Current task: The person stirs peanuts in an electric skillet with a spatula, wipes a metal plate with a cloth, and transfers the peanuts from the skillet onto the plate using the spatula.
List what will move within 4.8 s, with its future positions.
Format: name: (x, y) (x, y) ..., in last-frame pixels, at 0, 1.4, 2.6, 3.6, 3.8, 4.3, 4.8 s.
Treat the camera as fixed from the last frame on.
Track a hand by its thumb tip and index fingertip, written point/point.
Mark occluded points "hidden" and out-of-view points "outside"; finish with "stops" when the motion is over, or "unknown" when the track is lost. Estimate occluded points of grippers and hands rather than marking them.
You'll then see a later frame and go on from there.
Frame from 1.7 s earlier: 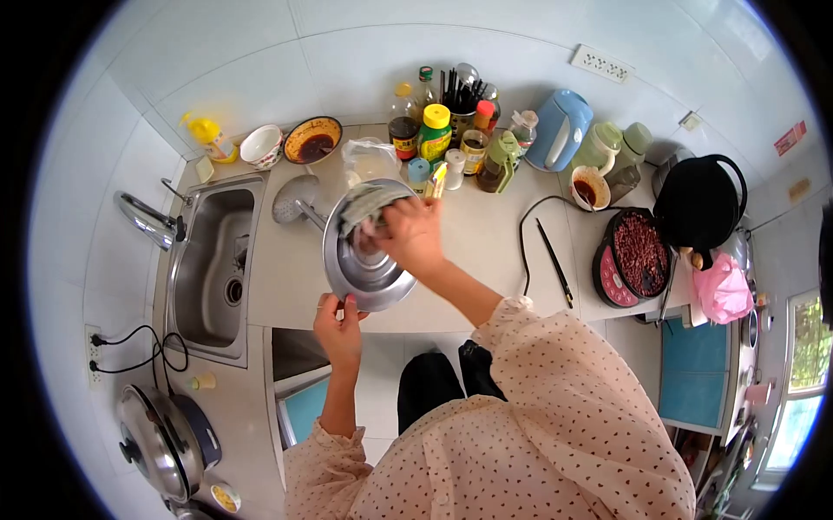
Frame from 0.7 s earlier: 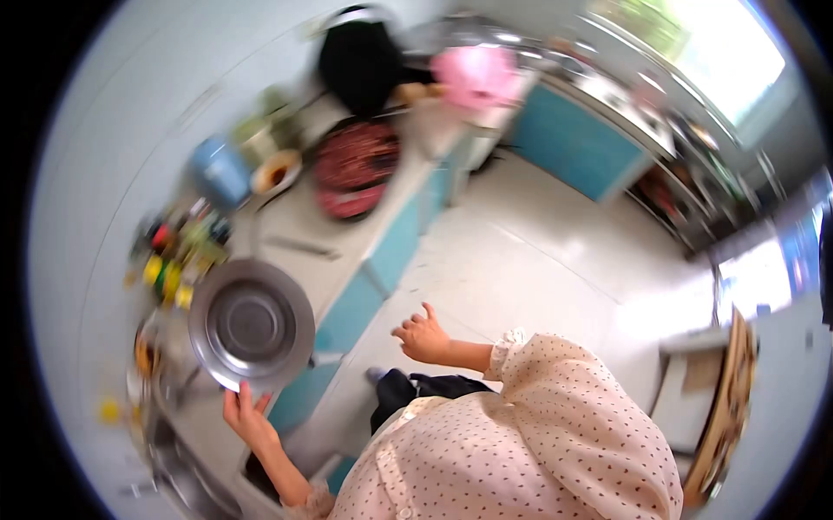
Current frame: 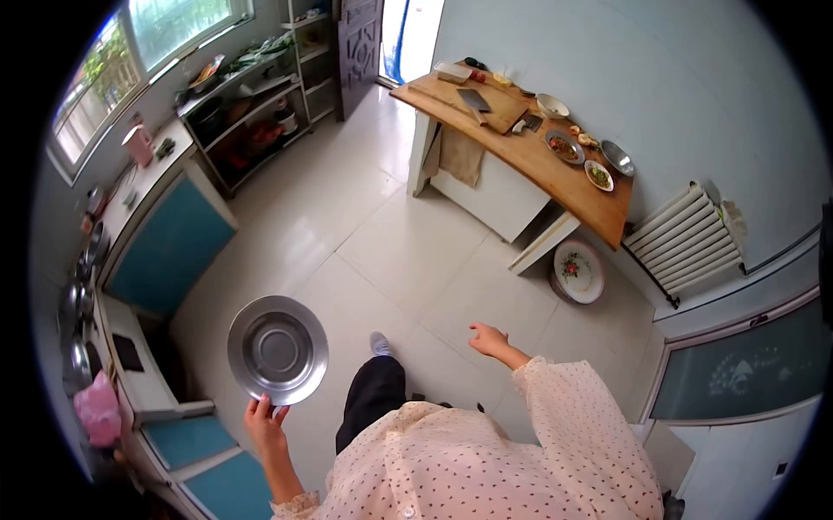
round metal plate: (277, 350) (407, 147) (358, 97) (366, 85) (369, 89) stops
beige cloth: (459, 156) (418, 137) (406, 120) (382, 138) (400, 123) (403, 105) (398, 174)
left hand: (264, 395)/(265, 389) (396, 150)/(397, 152) (334, 97)/(337, 100) (337, 86)/(340, 90) (340, 87)/(346, 90) stops
right hand: (474, 343)/(472, 330) (420, 129)/(417, 125) (401, 95)/(400, 91) (370, 113)/(371, 112) (383, 104)/(387, 101) (379, 96)/(376, 90) (383, 116)/(379, 110)

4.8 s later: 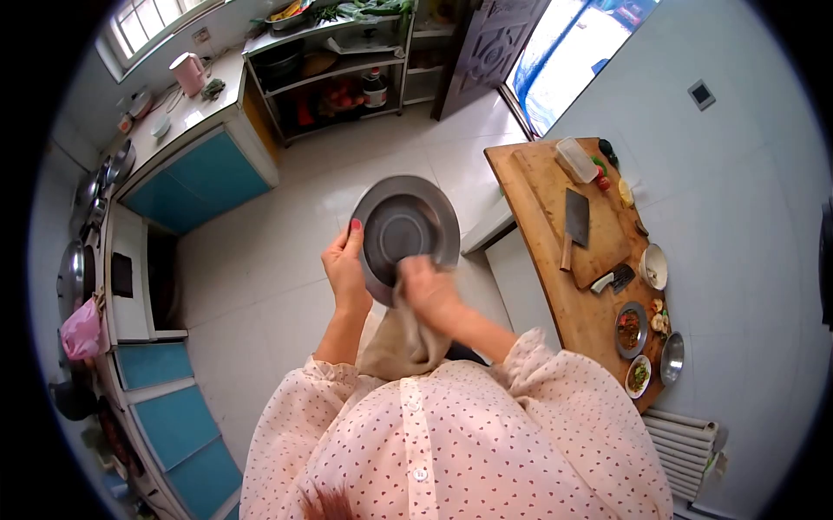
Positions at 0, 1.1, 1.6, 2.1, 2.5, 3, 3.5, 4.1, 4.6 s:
round metal plate: (404, 239) (503, 184) (546, 140) (527, 119) (485, 131) (433, 130) (279, 300) (193, 470) (185, 512)
beige cloth: (404, 335) (571, 197) (525, 190) (551, 218) (592, 212) (592, 212) (592, 212) hidden hidden
long-handled metal spatula: hidden hidden hidden hidden hidden hidden hidden (103, 448) (103, 421)
left hand: (357, 224)/(372, 225) (455, 162)/(465, 163) (517, 114)/(522, 122) (498, 102)/(497, 102) (450, 115)/(452, 114) (380, 143)/(386, 141) (239, 343)/(245, 329) (197, 501)/(203, 496) outside
right hand: (416, 266)/(414, 254) (601, 148)/(598, 140) (545, 163)/(548, 154) (598, 168)/(599, 164) (688, 105)/(692, 102) (677, 104)/(680, 96) (339, 259)/(329, 262) (171, 439)/(172, 432) (131, 425)/(122, 415)

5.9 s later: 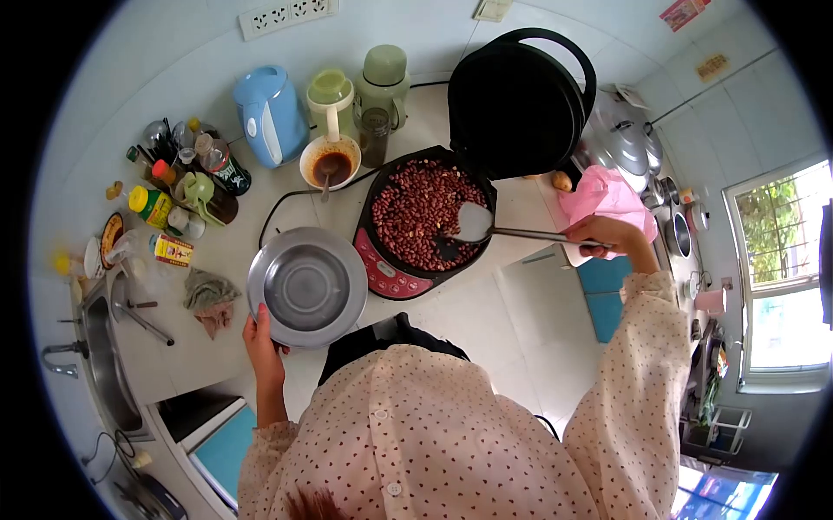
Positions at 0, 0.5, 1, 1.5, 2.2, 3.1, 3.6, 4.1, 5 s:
round metal plate: (307, 286) (314, 251) (400, 227) (378, 233) (317, 244) (319, 245) (324, 247) (391, 237) (309, 263)
long-handled metal spatula: (518, 233) (457, 244) (483, 249) (520, 221) (499, 222) (459, 212) (460, 231) (476, 238) (446, 189)
red peanuts: (423, 212) (413, 194) (431, 206) (382, 236) (324, 243) (323, 246) (331, 249) (401, 234) (317, 259)
left hand: (259, 305)/(272, 307) (267, 256)/(277, 263) (354, 226)/(358, 235) (332, 237)/(340, 239) (270, 259)/(283, 256) (271, 260)/(281, 257) (280, 259)/(290, 256) (346, 240)/(354, 241) (264, 278)/(275, 273)
right hand: (570, 237)/(562, 241) (496, 275)/(485, 271) (530, 295)/(521, 284) (561, 267)/(563, 256) (544, 226)/(555, 233) (484, 227)/(481, 241) (475, 250)/(469, 255) (514, 289)/(513, 281) (451, 232)/(462, 219)

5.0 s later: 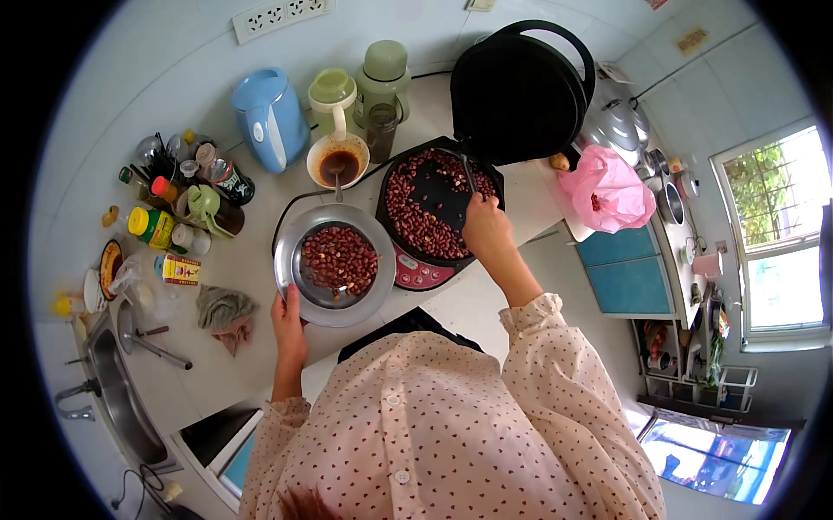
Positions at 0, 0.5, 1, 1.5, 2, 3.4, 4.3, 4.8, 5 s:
round metal plate: (335, 265) (328, 262) (339, 258) (345, 261) (346, 260) (386, 239) (367, 253) (350, 260) (351, 262)
long-handled metal spatula: (470, 179) (435, 215) (471, 185) (509, 231) (538, 224) (503, 204) (532, 181) (530, 189) (534, 207)
red peanuts: (338, 260) (332, 257) (345, 255) (351, 256) (350, 255) (392, 236) (369, 251) (352, 258) (353, 260)
left hand: (290, 286)/(299, 279) (283, 283)/(292, 277) (293, 278)/(301, 272) (300, 279)/(307, 273) (301, 278)/(309, 271) (343, 252)/(349, 250) (323, 266)/(332, 263) (306, 281)/(313, 274) (308, 282)/(315, 276)
right hand: (472, 220)/(481, 206) (461, 260)/(459, 239) (499, 218)/(485, 197) (521, 267)/(519, 248) (557, 241)/(547, 230) (551, 219)/(542, 215) (569, 179)/(565, 180) (569, 175)/(566, 177) (579, 197)/(574, 195)

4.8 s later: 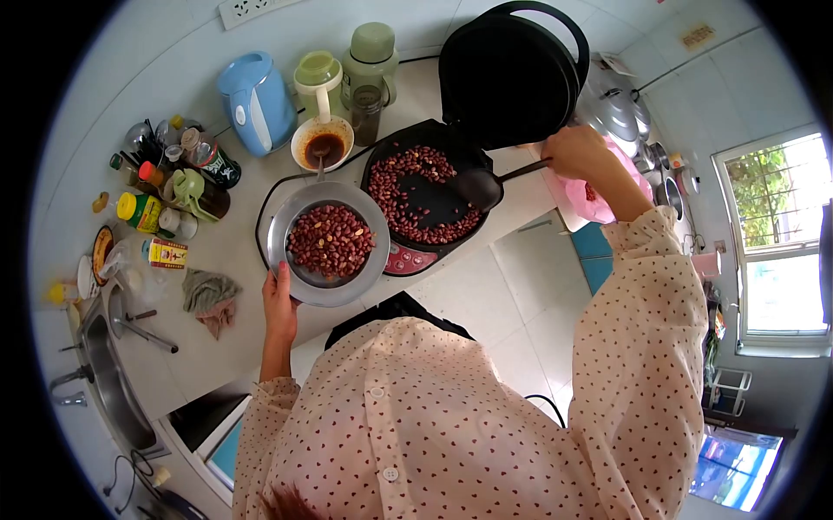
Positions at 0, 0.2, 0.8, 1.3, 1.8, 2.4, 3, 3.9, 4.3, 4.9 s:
round metal plate: (328, 243) (329, 245) (345, 256) (358, 241) (379, 225) (320, 256) (323, 253) (379, 232) (310, 262) (297, 263)
long-handled metal spatula: (515, 173) (520, 191) (463, 225) (467, 211) (489, 189) (480, 173) (446, 181) (481, 184) (473, 192) (442, 190)
red peanuts: (329, 240) (331, 243) (347, 254) (360, 238) (383, 222) (322, 253) (326, 249) (385, 229) (315, 258) (299, 259)
left hand: (282, 263)/(291, 257) (284, 264)/(293, 259) (301, 268)/(309, 265) (313, 250)/(323, 249) (335, 229)/(344, 231) (274, 273)/(285, 266) (277, 271)/(287, 265) (333, 237)/(343, 238) (264, 279)/(275, 273) (251, 286)/(261, 279)
right hand: (558, 159)/(554, 161) (568, 183)/(563, 181) (499, 236)/(495, 234) (510, 237)/(505, 230) (542, 227)/(541, 211) (527, 174)/(523, 174) (481, 190)/(478, 193) (542, 221)/(538, 205) (534, 227)/(510, 203) (512, 227)/(486, 204)

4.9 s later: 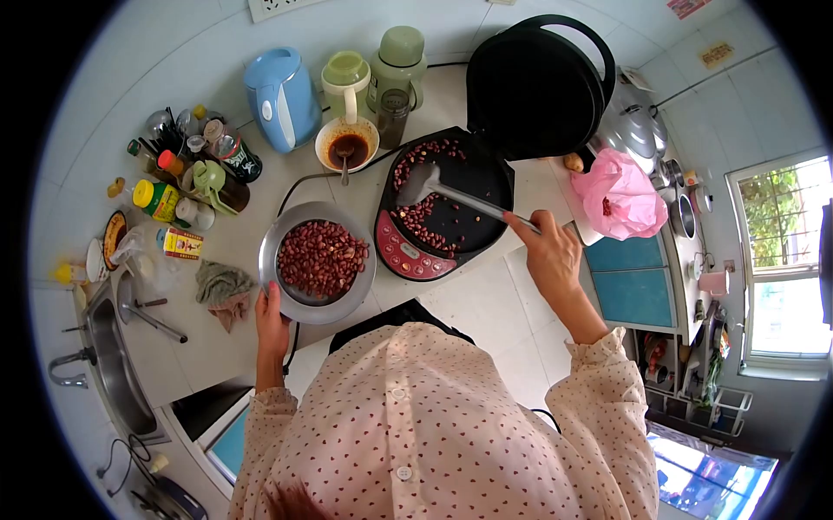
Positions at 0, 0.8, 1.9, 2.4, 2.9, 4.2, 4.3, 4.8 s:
round metal plate: (318, 263) (313, 264) (299, 269) (308, 261) (313, 276) (326, 273) (328, 271) (332, 254)
long-handled metal spatula: (469, 200) (510, 259) (442, 150) (436, 220) (480, 176) (527, 226) (511, 227) (476, 209)
red peanuts: (320, 259) (317, 260) (303, 264) (312, 258) (317, 273) (330, 268) (332, 267) (335, 250)
left hand: (271, 283)/(280, 276) (268, 285)/(277, 277) (255, 290)/(266, 284) (263, 282)/(276, 278) (270, 295)/(281, 288) (281, 293)/(289, 283) (283, 291)/(291, 282) (287, 273)/(296, 265)
right hand: (535, 240)/(512, 216) (584, 291)/(561, 273) (454, 186)/(454, 184) (478, 276)/(465, 239) (511, 229)/(504, 193) (585, 228)/(573, 229) (567, 229)/(555, 228) (522, 225)/(512, 223)

